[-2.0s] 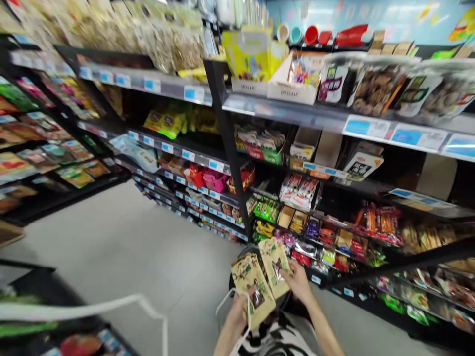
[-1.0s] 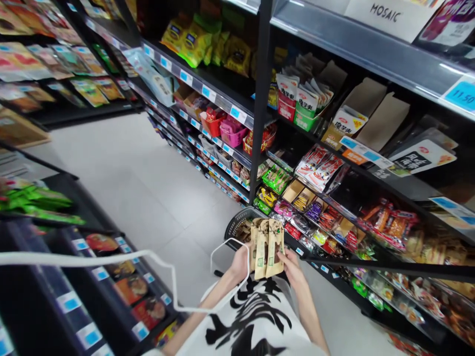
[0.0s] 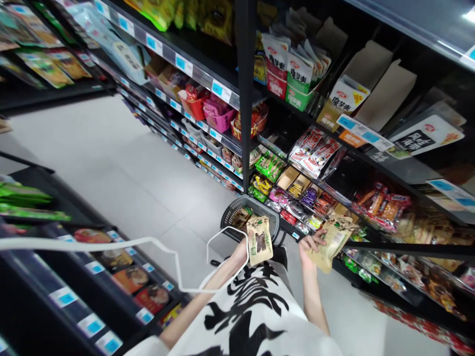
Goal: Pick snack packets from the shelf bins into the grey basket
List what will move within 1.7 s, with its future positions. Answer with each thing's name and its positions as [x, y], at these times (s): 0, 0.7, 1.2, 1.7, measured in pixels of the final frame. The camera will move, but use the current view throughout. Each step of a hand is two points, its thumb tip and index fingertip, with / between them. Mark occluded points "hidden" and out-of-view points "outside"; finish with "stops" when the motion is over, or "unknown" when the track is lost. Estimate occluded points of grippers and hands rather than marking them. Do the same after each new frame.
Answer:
bunch of beige snack packets: [331, 241] [321, 244] [272, 240] [272, 237]
left hand: [258, 231]/[264, 234] [256, 230]/[264, 230] [260, 236]/[266, 235] [262, 246]/[260, 233]
right hand: [318, 236]/[320, 231] [315, 238]/[310, 236] [272, 249]/[272, 245] [272, 245]/[275, 239]

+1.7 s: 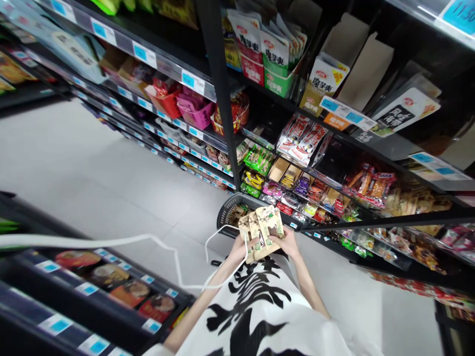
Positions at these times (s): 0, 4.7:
beige snack packet with window: [253, 236] [371, 279]
bunch of beige snack packets: [270, 229] [411, 207]
left hand: [261, 239]/[257, 227] [375, 291]/[366, 273]
right hand: [270, 237]/[273, 231] [420, 210]/[413, 204]

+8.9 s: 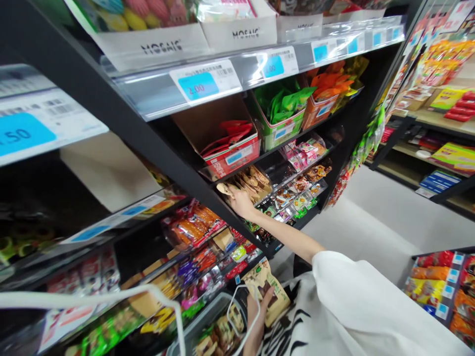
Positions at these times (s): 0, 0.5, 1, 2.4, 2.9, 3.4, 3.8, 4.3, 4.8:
beige snack packet with window: [266, 292] [265, 292] [264, 292] [269, 262] [274, 257] [282, 254] [282, 254] [274, 255] [276, 255]

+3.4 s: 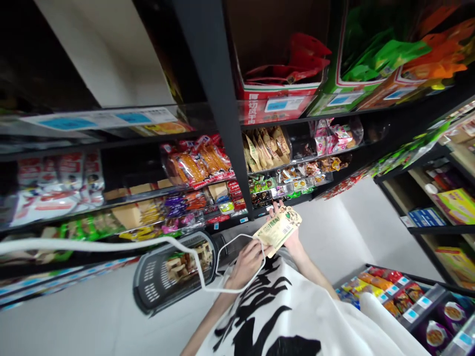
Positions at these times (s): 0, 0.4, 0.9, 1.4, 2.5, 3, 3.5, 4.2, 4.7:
beige snack packet with window: [278, 230] [277, 229] [272, 229] [273, 229] [261, 229] [287, 185] [248, 157] hidden hidden
left hand: [264, 253]/[275, 243] [260, 248]/[273, 240] [257, 250]/[266, 244] [258, 250]/[267, 244] [247, 237]/[249, 237] [262, 240]/[267, 241] [268, 256]/[274, 260] unknown

